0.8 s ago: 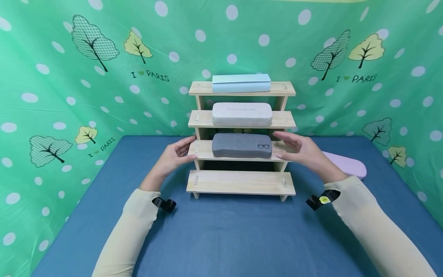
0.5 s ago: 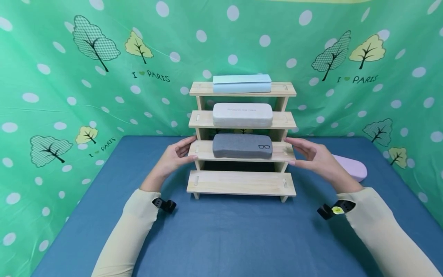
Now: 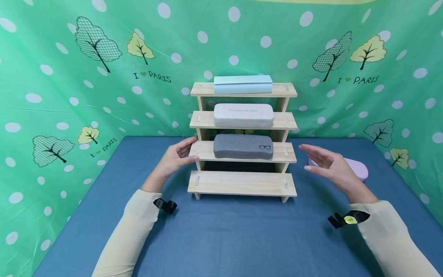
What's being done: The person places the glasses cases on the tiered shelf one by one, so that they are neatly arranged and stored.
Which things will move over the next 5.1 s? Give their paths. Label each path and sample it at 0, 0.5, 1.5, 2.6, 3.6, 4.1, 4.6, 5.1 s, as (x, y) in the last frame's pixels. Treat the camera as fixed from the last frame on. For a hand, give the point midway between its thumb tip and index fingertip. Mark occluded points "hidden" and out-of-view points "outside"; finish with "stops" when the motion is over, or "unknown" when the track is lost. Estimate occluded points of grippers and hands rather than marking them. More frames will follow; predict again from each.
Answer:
pink glasses case: (338, 167) (338, 167) (338, 167) (338, 166) (337, 168) (342, 165) (342, 159) (344, 152)
right hand: (302, 157) (319, 162) (353, 160) (350, 163) (348, 172) (354, 169) (354, 163) (356, 156)

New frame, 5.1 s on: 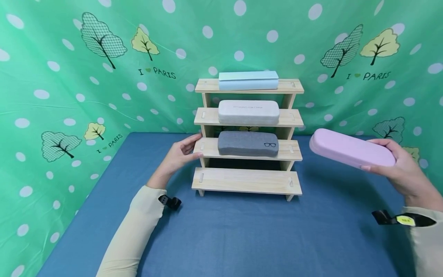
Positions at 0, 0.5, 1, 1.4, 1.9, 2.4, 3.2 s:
pink glasses case: (352, 151) (338, 153) (301, 168) (278, 176) (258, 179) (252, 180) (249, 178)
right hand: (365, 155) (351, 159) (314, 172) (290, 177) (269, 180) (262, 181) (257, 177)

